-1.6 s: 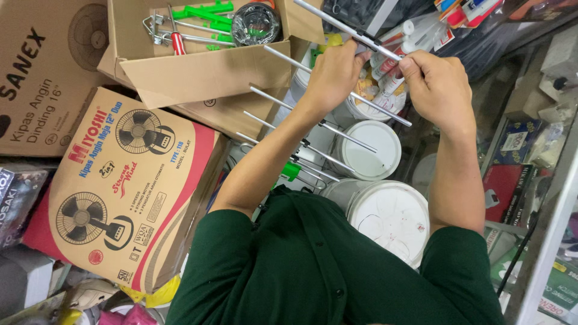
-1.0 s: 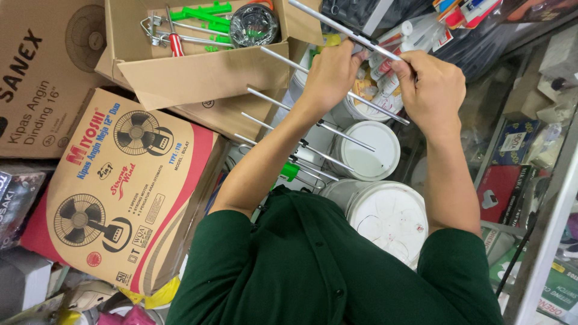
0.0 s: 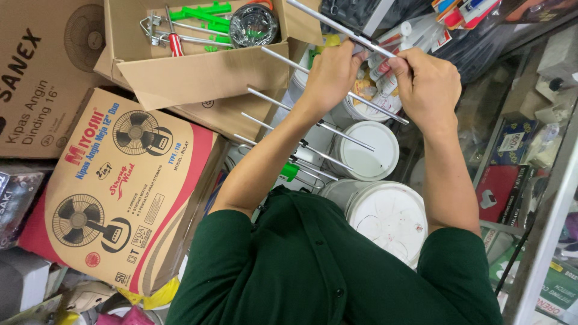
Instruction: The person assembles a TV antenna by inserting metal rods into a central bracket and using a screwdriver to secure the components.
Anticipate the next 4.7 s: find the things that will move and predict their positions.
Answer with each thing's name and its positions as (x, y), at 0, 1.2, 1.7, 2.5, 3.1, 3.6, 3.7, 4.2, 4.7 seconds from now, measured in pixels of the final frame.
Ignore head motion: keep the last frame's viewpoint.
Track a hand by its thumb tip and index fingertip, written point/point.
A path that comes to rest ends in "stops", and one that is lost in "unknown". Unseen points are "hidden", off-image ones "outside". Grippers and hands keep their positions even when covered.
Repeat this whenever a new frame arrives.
TV antenna boom with cross rods: (322, 123) (299, 115) (290, 125) (275, 142) (297, 116) (300, 115) (304, 113) (303, 113) (306, 119)
left hand: (363, 53)/(356, 55) (331, 40)/(331, 43) (307, 57)/(309, 60) (295, 77)/(291, 78) (226, 107)/(223, 108) (306, 98)/(318, 90) (312, 103)/(320, 93) (303, 127)/(291, 115) (323, 91)/(322, 78)
right hand: (393, 60)/(398, 65) (527, 111)/(522, 54) (513, 92)/(482, 41) (307, 78)/(307, 65) (334, 93)/(338, 83) (335, 89)/(339, 80) (337, 90)/(342, 82) (336, 95)/(342, 87) (335, 95)/(341, 85)

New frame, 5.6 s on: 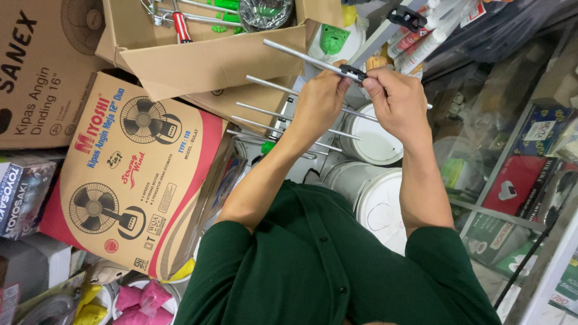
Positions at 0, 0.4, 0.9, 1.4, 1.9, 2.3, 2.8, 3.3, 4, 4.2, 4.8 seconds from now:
left hand: (350, 78)/(348, 64) (348, 76)/(349, 67) (351, 77)/(350, 64) (353, 76)/(352, 64) (362, 57)/(356, 61) (363, 57)/(356, 61) (371, 44)/(365, 43) (361, 23)/(359, 28) (352, 17)/(349, 26) stops
right hand: (365, 80)/(368, 80) (364, 88)/(370, 79) (366, 83)/(370, 77) (366, 81)/(370, 74) (390, 71)/(394, 69) (391, 71)/(393, 72) (444, 58)/(450, 41) (439, 89)/(449, 68) (436, 43)/(432, 42) (436, 42)/(433, 43) (434, 47)/(436, 49)

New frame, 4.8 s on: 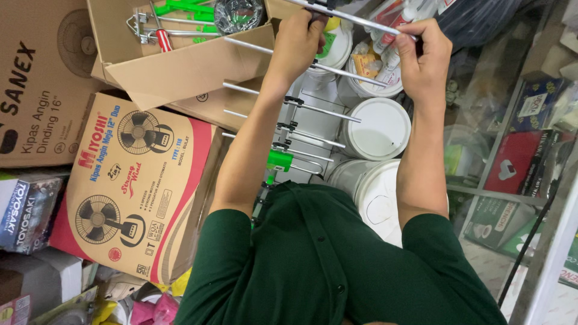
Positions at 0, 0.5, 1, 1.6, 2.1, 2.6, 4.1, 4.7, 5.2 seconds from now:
TV antenna boom with cross rods: (294, 103) (298, 109) (300, 109) (268, 122) (262, 137) (339, 129) (342, 86) (248, 90) (196, 94)
left hand: (324, 16)/(323, 26) (334, 28)/(331, 38) (336, 28)/(335, 35) (270, 82)/(276, 86) (270, 118)/(273, 119) (373, 108)/(374, 90) (333, 108)/(326, 86) (251, 85)/(255, 75) (183, 89)/(196, 86)
right hand: (399, 30)/(402, 33) (393, 42)/(398, 42) (395, 39)/(397, 44) (443, 72)/(411, 61) (389, 96)/(380, 80) (386, 78)/(411, 57) (348, 77)/(355, 63) (259, 107)/(249, 78) (213, 108)/(210, 100)

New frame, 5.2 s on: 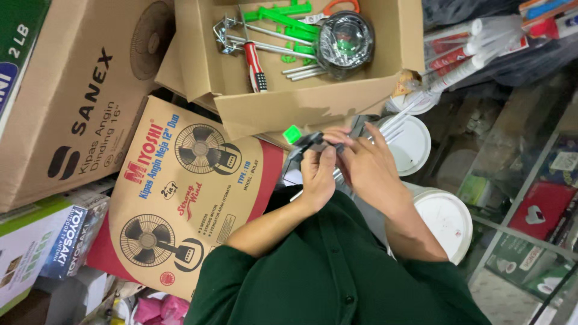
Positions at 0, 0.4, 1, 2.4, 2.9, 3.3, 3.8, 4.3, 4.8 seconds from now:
TV antenna boom with cross rods: (334, 149) (309, 149) (302, 140) (355, 173) (441, 193) (526, 202) (548, 186) (556, 186) (556, 167)
aluminium rod: hidden hidden hidden outside (440, 209) (470, 205) (509, 193) (530, 192) (553, 187)
left hand: (332, 147)/(341, 143) (294, 150)/(305, 145) (281, 148)/(295, 143) (353, 146)/(358, 148) (471, 144)/(470, 149) outside outside outside outside
right hand: (344, 163)/(343, 154) (337, 49)/(331, 30) (301, 57)/(303, 51) (518, 136)/(507, 123) (456, 198)/(453, 189) (471, 189)/(503, 176) (495, 175)/(538, 161) (517, 174)/(561, 160) (548, 169)/outside

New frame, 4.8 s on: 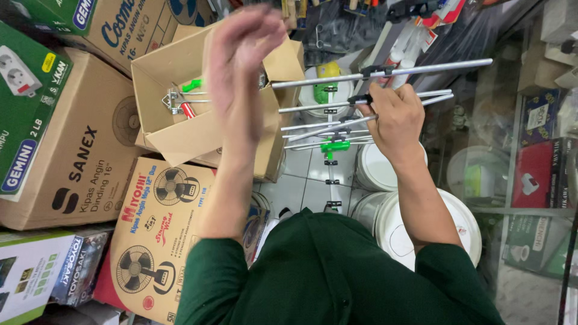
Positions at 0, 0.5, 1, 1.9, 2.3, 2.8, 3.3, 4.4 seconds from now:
TV antenna boom with cross rods: (359, 101) (352, 103) (352, 106) (357, 101) (347, 96) (309, 93) (299, 102) (314, 102)
aluminium rod: (370, 117) (365, 121) (364, 115) (372, 118) (363, 118) (412, 74) (422, 53) (435, 36)
left hand: (251, 61)/(262, 36) (260, 115)/(257, 86) (270, 95)/(308, 44) (295, 19)/outside (360, 30)/(378, 15) (303, 49)/(329, 20) (296, 59)/(325, 33) (312, 58)/(337, 56)
right hand: (361, 106)/(370, 89) (353, 109)/(364, 94) (357, 111)/(363, 97) (359, 108)/(367, 94) (352, 120)/(360, 93) (409, 83)/(408, 54) (401, 60)/(392, 43) (368, 59)/(348, 32)

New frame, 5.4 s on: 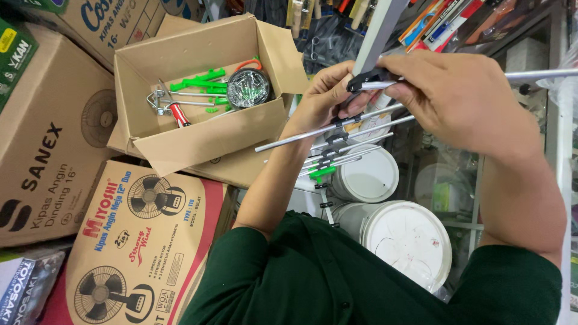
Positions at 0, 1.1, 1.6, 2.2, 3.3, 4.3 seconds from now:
aluminium rod: (470, 79) (458, 71) (452, 77) (439, 91) (407, 98) (375, 105)
left hand: (348, 85)/(368, 86) (355, 91)/(375, 92) (359, 87)/(376, 97) (357, 94)/(376, 101) (354, 97)/(372, 101) (348, 98)/(367, 103)
right hand: (390, 92)/(386, 63) (412, 88)/(421, 81) (395, 95)/(407, 86) (387, 108)/(399, 92) (397, 103)/(403, 92) (396, 103)/(402, 97)

